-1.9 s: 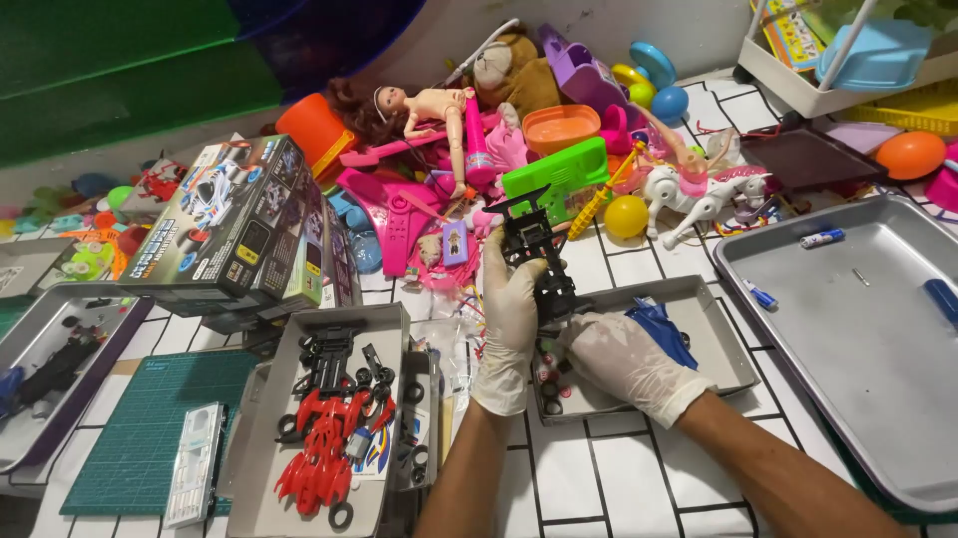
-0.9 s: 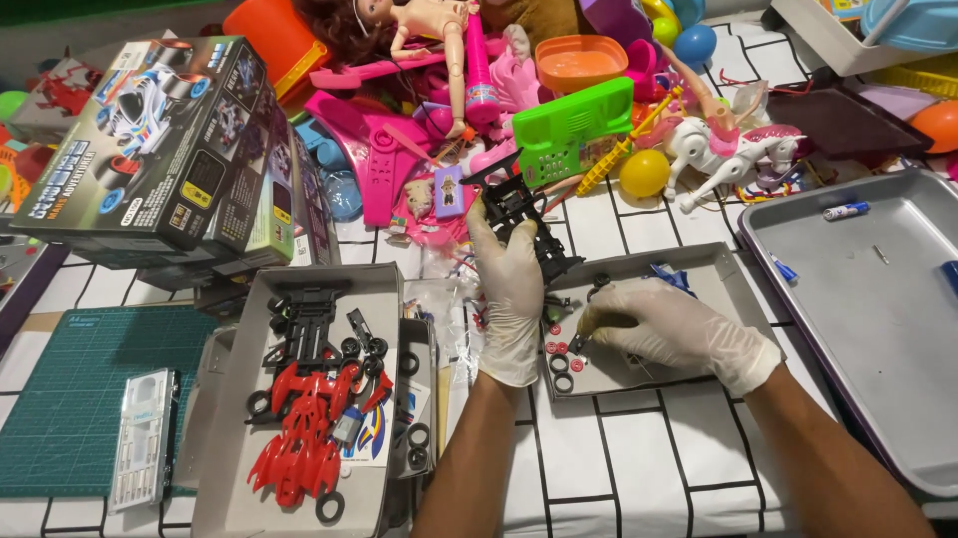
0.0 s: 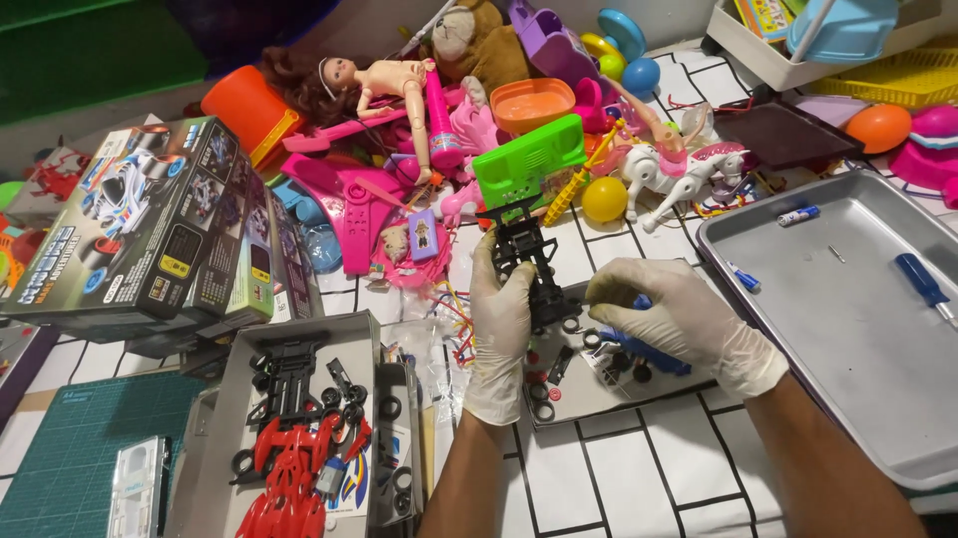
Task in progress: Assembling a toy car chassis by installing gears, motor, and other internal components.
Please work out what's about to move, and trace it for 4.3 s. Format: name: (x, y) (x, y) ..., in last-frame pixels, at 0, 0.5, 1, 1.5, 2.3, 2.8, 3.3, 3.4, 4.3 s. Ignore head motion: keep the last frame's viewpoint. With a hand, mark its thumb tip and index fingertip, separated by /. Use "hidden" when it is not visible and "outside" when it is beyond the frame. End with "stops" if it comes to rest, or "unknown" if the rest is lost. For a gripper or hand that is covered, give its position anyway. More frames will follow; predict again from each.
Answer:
black toy car chassis: (531, 266) (560, 279) (571, 283) (570, 279) (578, 288) (580, 290) (584, 288) (586, 290) (589, 308)
small metal contact clip: (588, 299) (588, 273) (587, 272) (578, 269) hidden hidden hidden hidden hidden
left hand: (521, 264)/(495, 229) (567, 275)/(535, 230) (588, 280)/(548, 235) (580, 280)/(544, 235) (590, 285)/(557, 238) (585, 285)/(556, 241) (593, 284)/(560, 238) (596, 285)/(560, 238) (579, 287)/(555, 243)
right hand: (593, 314)/(586, 299) (601, 278)/(589, 268) (597, 281)/(590, 270) (590, 275)/(581, 263) (596, 285)/(595, 272) (597, 286)/(593, 273) (597, 276)/(593, 254) (602, 275)/(599, 256) (599, 271)/(595, 270)

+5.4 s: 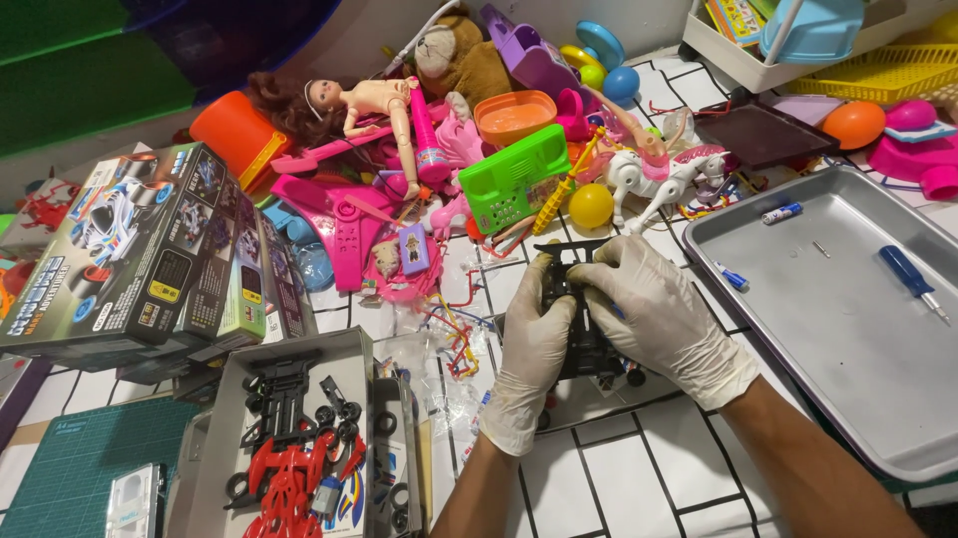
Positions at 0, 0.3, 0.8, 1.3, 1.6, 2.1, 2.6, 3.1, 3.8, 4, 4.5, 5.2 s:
left hand: (566, 302)/(545, 251) (565, 300)/(541, 253) (571, 302)/(551, 253) (570, 297)/(547, 251) (566, 296)/(525, 257) (577, 280)/(574, 271) (575, 281)/(570, 276) (578, 287)/(579, 276) (568, 303)/(572, 266) (565, 302)/(570, 249) (568, 307)/(563, 243) (576, 311)/(573, 244)
right hand: (589, 290)/(573, 279) (589, 289)/(573, 273) (585, 290)/(583, 287) (599, 274)/(596, 270) (607, 266)/(603, 258) (582, 268)/(576, 265) (586, 274)/(575, 256) (589, 273)/(588, 257) (600, 266)/(597, 262) (598, 266)/(597, 266) (589, 271)/(591, 274) (601, 284)/(579, 285)

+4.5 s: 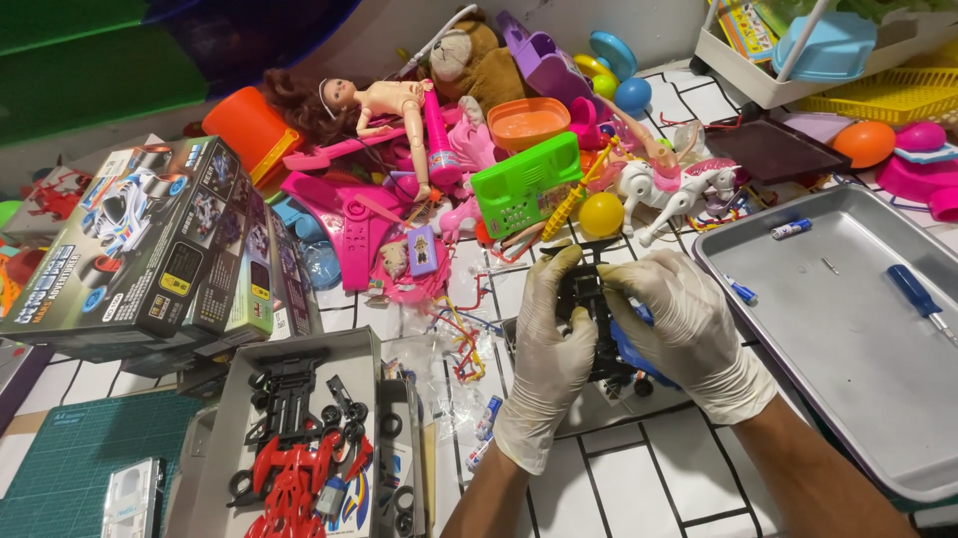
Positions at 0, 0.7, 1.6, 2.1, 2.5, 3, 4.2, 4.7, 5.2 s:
right hand: (601, 278)/(604, 281) (611, 291)/(590, 291) (602, 282)/(596, 276) (610, 280)/(592, 285) (598, 297)/(592, 284) (597, 302)/(596, 278) (598, 305)/(593, 283) (601, 300)/(593, 282) (599, 295)/(593, 287)

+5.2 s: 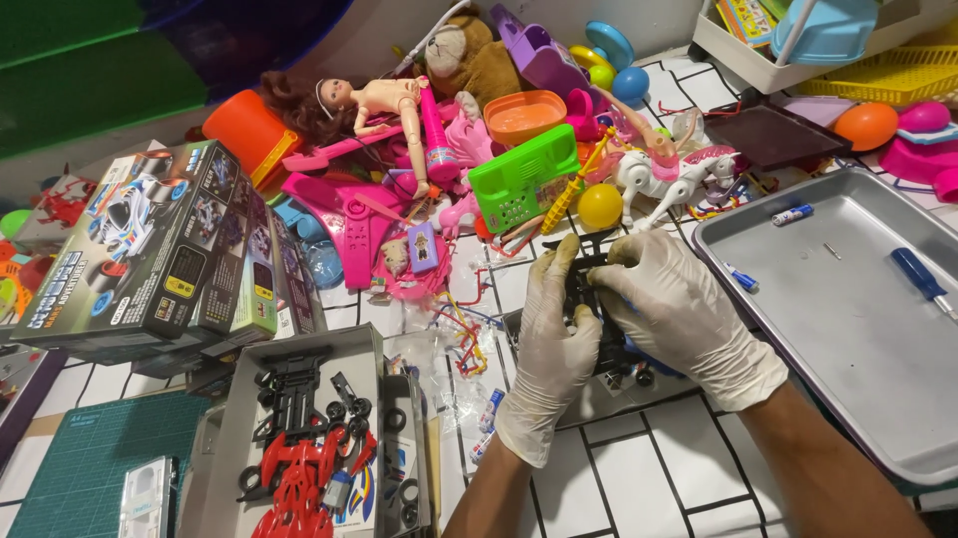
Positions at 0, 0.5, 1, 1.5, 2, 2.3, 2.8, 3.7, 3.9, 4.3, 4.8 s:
left hand: (576, 314)/(570, 237) (578, 315)/(570, 237) (580, 305)/(568, 237) (578, 297)/(564, 243) (582, 297)/(571, 242) (580, 296)/(569, 240) (583, 297)/(573, 242) (576, 300)/(561, 240) (573, 301)/(558, 239) (573, 285)/(533, 221) (584, 292)/(559, 244)
right hand: (599, 286)/(592, 279) (601, 287)/(597, 276) (602, 287)/(592, 279) (597, 287)/(596, 265) (600, 290)/(593, 266) (599, 291)/(594, 265) (598, 290)/(595, 268) (603, 279)/(609, 235) (606, 273)/(608, 233) (611, 267)/(616, 240) (618, 259)/(610, 247)

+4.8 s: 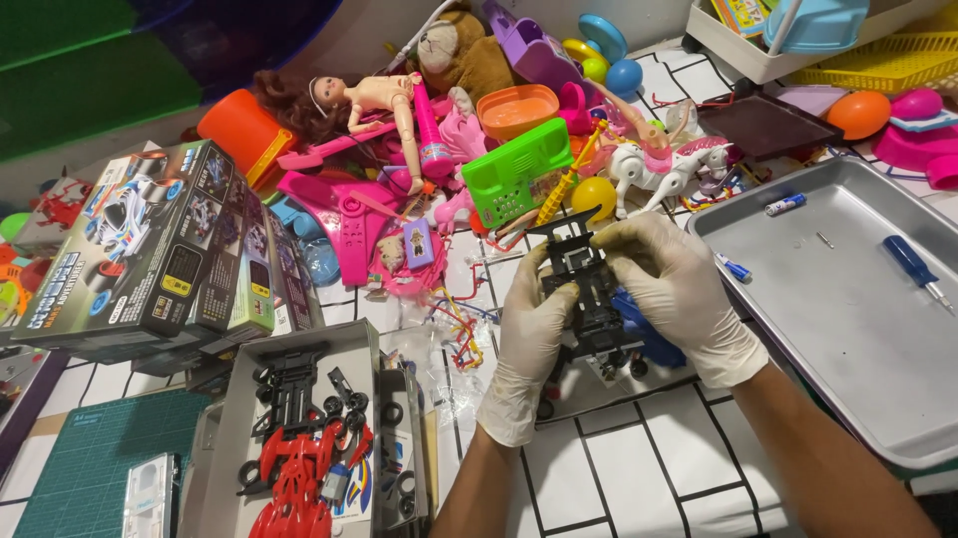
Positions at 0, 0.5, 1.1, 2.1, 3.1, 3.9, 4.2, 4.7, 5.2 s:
black toy car chassis: (585, 287) (584, 290) (582, 293) (534, 276) (535, 272) (541, 274) (544, 278) (550, 280) (551, 282)
blue toy car body shell: (645, 330) (645, 330) (645, 330) (635, 285) (636, 295) hidden hidden hidden (641, 326)
left hand: (578, 285)/(552, 237) (574, 289)/(550, 240) (568, 286)/(547, 239) (529, 269)/(498, 241) (519, 268)/(503, 238) (520, 266)/(503, 228) (511, 273)/(503, 237) (530, 271)/(512, 235) (549, 274)/(518, 234)
right hand: (609, 251)/(601, 239) (592, 267)/(578, 253) (593, 269)/(578, 247) (649, 269)/(645, 245) (597, 353)/(600, 334) (598, 324)/(608, 319) (617, 318)/(622, 312) (607, 322)/(601, 307) (629, 291)/(631, 281)

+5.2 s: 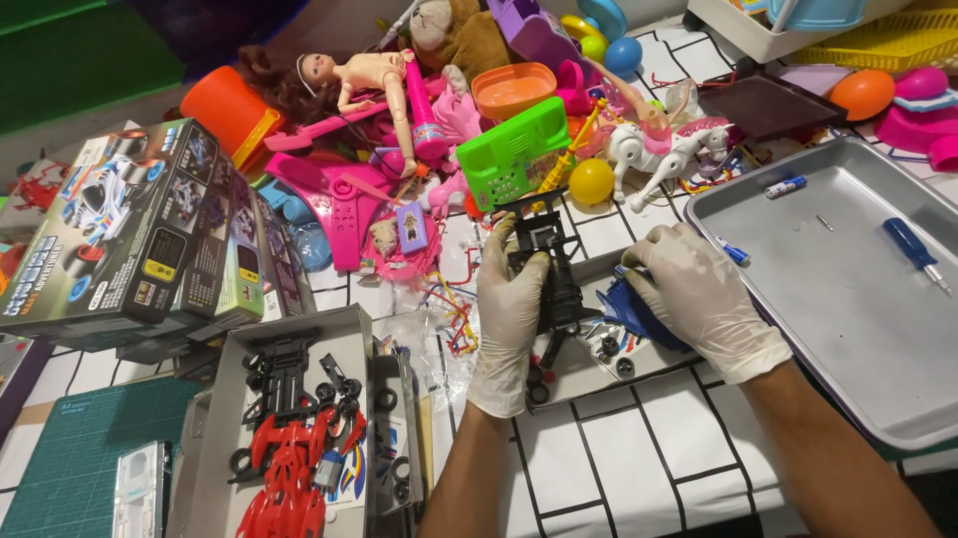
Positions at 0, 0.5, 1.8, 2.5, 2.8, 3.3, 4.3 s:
black toy car chassis: (549, 266) (496, 244) (523, 254) (480, 253) (571, 292) (591, 316) (594, 324)
blue toy car body shell: (641, 311) (616, 310) (654, 323) stops
small toy motor: hidden (521, 320) hidden hidden (649, 221) (631, 227) (590, 241)
left hand: (547, 258)/(515, 217) (494, 248)/(444, 210) (521, 250)/(484, 214) (481, 255)/(437, 225) (567, 287)/(534, 244) (569, 291)/(526, 252) (570, 257)/(561, 247)
right hand: (628, 275)/(630, 265) (610, 277)/(607, 278) (618, 284)/(614, 253) (548, 323)/(554, 311) (623, 226)/(635, 220) (603, 244)/(619, 243) (577, 240)/(567, 228)

